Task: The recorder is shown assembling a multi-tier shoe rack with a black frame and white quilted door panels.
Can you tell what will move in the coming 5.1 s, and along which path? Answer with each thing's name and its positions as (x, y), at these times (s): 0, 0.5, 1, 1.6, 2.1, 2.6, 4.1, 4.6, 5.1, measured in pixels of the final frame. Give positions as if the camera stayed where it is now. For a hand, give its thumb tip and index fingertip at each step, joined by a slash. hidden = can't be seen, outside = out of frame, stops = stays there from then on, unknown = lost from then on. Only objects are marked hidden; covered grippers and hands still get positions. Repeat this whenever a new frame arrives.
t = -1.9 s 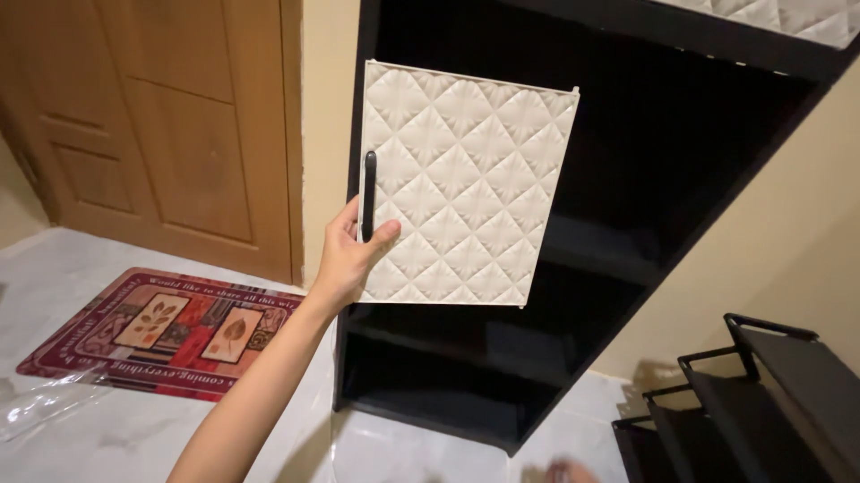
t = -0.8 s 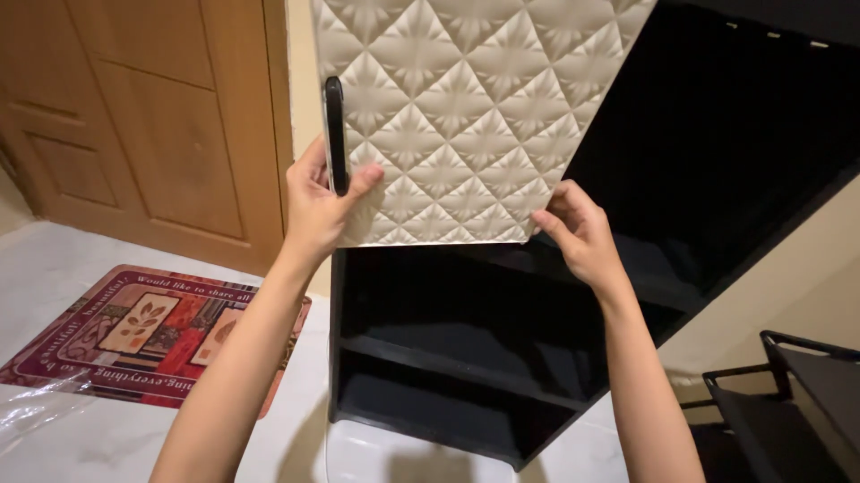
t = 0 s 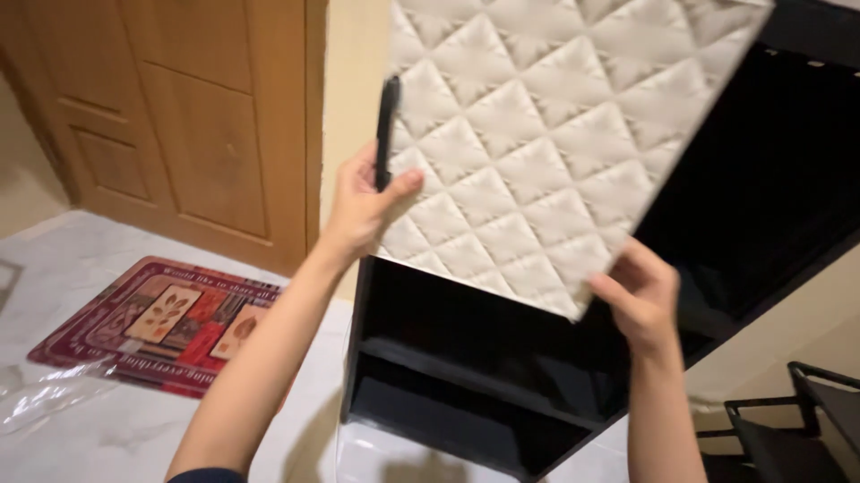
white quilted door panel with black handle: (537, 148) (582, 297) (500, 429) (551, 218) (540, 131) (544, 105) stops
left hand: (421, 176)/(416, 141) (486, 292)/(496, 257) (538, 333)/(545, 323) (388, 200)/(379, 173) (391, 171)/(395, 155) (421, 208)/(395, 155) (429, 222)/(400, 153) stops
right hand: (591, 276)/(595, 240) (736, 356)/(812, 325) (532, 404)/(549, 377) (596, 251)/(609, 232) (575, 161)/(594, 143) (580, 144)/(601, 122) (582, 144)/(605, 121) (588, 142)/(610, 124) (592, 146)/(610, 120)

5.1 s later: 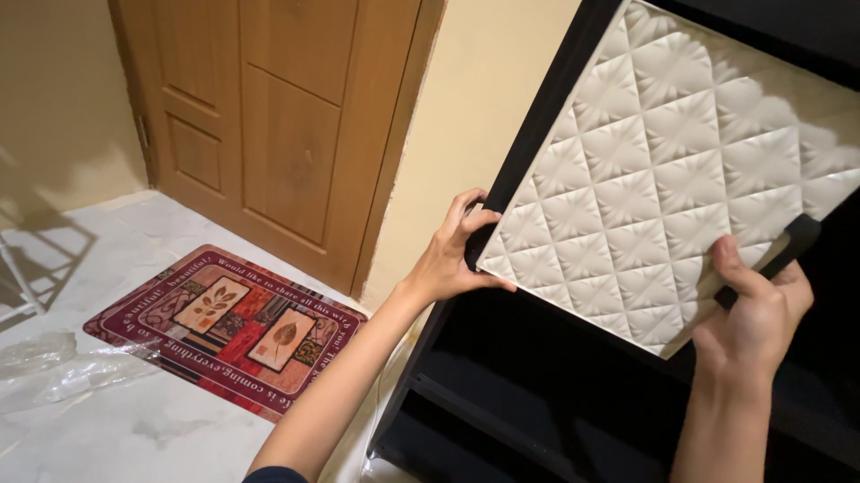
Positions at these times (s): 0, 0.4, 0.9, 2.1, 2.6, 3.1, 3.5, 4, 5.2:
white quilted door panel with black handle: (676, 181) (677, 180) (681, 172) (704, 199) (723, 185) (723, 181) (707, 180) (720, 184) (708, 162)
left hand: (512, 290)/(496, 212) (520, 293)/(493, 212) (520, 292)/(507, 215) (538, 190)/(525, 127) outside outside (617, 42)/outside (525, 270)/(530, 194) (524, 265)/(511, 214)
right hand: (723, 243)/(750, 217) (728, 232)/(748, 206) (733, 232)/(765, 201) (774, 240)/(755, 221) (788, 238)/(834, 196) (766, 239)/(787, 223) (762, 237)/(786, 220) (759, 232)/(783, 215) (687, 291)/(698, 293)

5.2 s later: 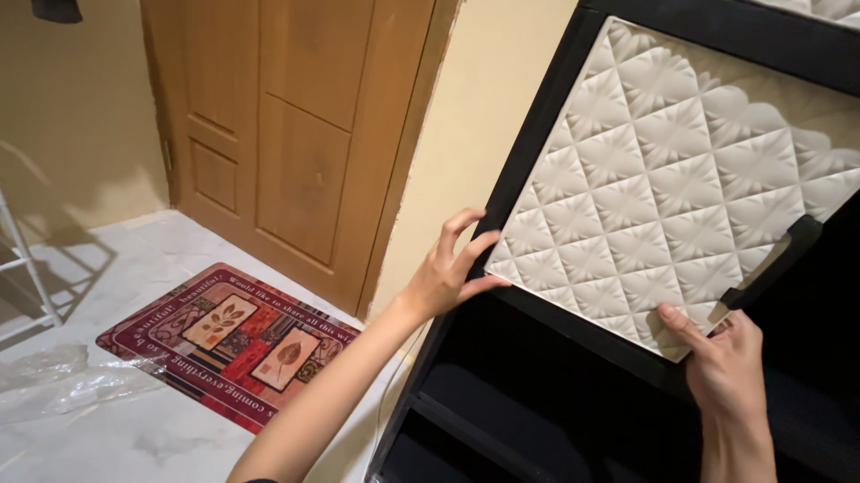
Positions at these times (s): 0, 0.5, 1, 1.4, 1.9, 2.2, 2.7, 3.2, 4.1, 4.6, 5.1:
white quilted door panel with black handle: (676, 190) (672, 196) (661, 199) (665, 192) (694, 227) (670, 259) (682, 241) (665, 229) (660, 224) (643, 243) (654, 219)
left hand: (509, 283)/(496, 235) (505, 304)/(487, 309) (482, 290)/(489, 290) (488, 290)/(490, 280) (495, 300)/(491, 303) (500, 323)/(490, 312) (474, 294)/(464, 272) (483, 310)/(477, 296) (595, 162)/(565, 107) (608, 119)/(588, 97) (624, 91)/(606, 98)
right hand: (666, 312)/(677, 315) (658, 317)/(686, 344) (652, 321)/(670, 334) (658, 317)/(676, 326) (687, 324)/(703, 304) (672, 364)/(688, 351) (655, 354)/(682, 353) (643, 334)/(670, 323) (659, 298)/(717, 233) (640, 326)/(701, 275) (659, 300)/(723, 257)

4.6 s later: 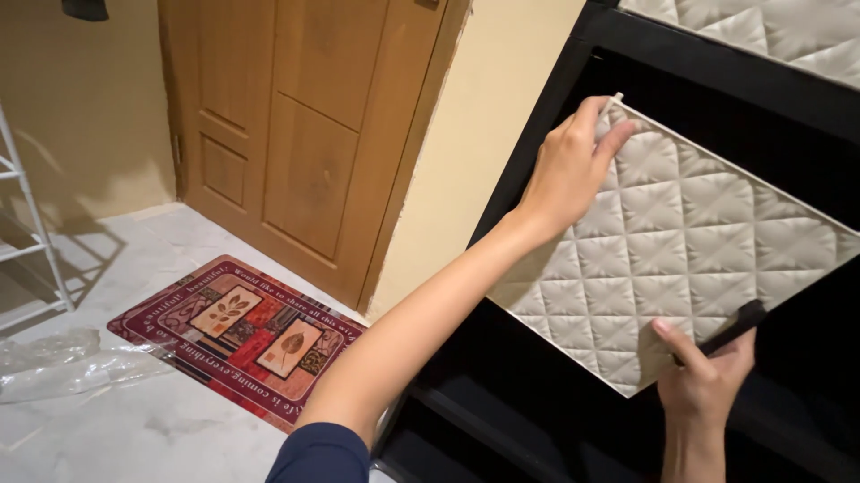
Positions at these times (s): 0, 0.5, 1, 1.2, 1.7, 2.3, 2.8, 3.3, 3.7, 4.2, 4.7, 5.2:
white quilted door panel with black handle: (658, 244) (669, 222) (673, 224) (672, 220) (674, 220) (674, 220) (676, 222) (672, 221) (672, 222) (670, 226) (663, 225) (662, 222)
left hand: (628, 122)/(609, 100) (644, 95)/(624, 101) (645, 95)/(632, 101) (630, 96)/(618, 98) (629, 93)/(612, 82) (632, 92)/(603, 95) (625, 94)/(599, 102) (538, 191)/(560, 140) (544, 225)/(556, 170) (601, 153)/(580, 92) (614, 126)/(593, 102) (615, 126)/(586, 122)
right hand: (652, 325)/(713, 277) (672, 301)/(736, 260) (679, 301)/(743, 262) (684, 295)/(757, 248) (681, 299)/(744, 262) (671, 298)/(750, 250) (672, 299)/(758, 248) (664, 298)/(734, 256) (663, 303)/(730, 260) (663, 306)/(730, 258) stops

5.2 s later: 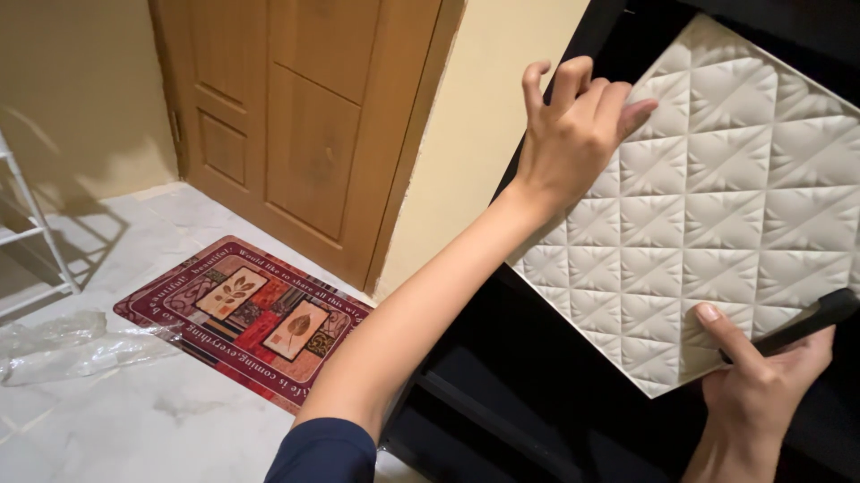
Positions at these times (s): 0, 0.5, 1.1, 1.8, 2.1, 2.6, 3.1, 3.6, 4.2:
white quilted door panel with black handle: (705, 212) (701, 218) (725, 195) (731, 192) (737, 194) (734, 187) (731, 189) (739, 185) (731, 189)
left hand: (653, 102)/(619, 98) (624, 115)/(607, 100) (624, 108)/(623, 92) (626, 105)/(604, 57) (624, 103)/(604, 58) (624, 100)/(601, 59) (623, 107)/(621, 75) (621, 182)/(617, 95) (547, 300)/(568, 217)
right hand: (698, 310)/(788, 255) (711, 308)/(790, 254) (768, 292)/(782, 263) (776, 282)/(788, 261) (779, 288)/(787, 276) (779, 280)/(814, 263) (775, 286)/(817, 268) (779, 281)/(843, 248) (770, 276)/(817, 247)

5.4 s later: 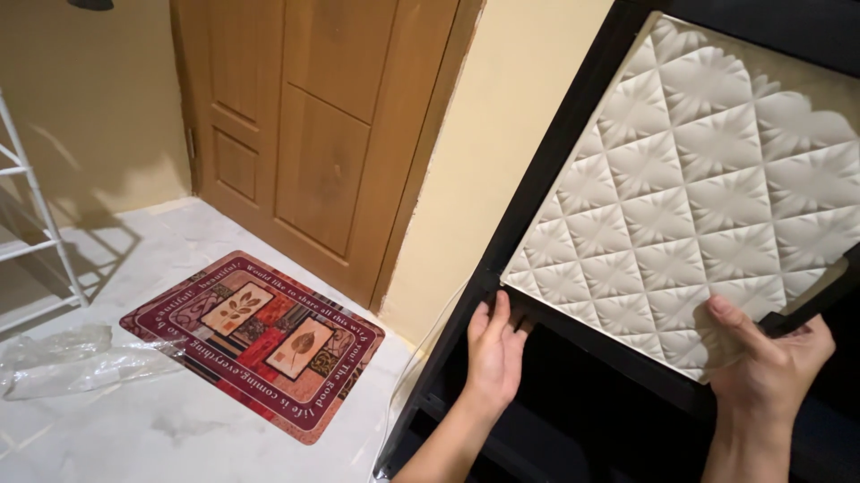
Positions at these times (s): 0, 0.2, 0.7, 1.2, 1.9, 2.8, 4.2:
left hand: (502, 296)/(509, 288) (508, 292)/(512, 284) (505, 283)/(510, 297) (506, 283)/(512, 292) (505, 287)/(505, 306) (503, 298)/(489, 263) (495, 289)/(504, 276)
right hand: (715, 305)/(752, 282) (715, 304)/(756, 279) (659, 329)/(765, 332) (527, 291)/(513, 265) (510, 287)/(508, 262) (523, 293)/(513, 268) (527, 289)/(526, 272)

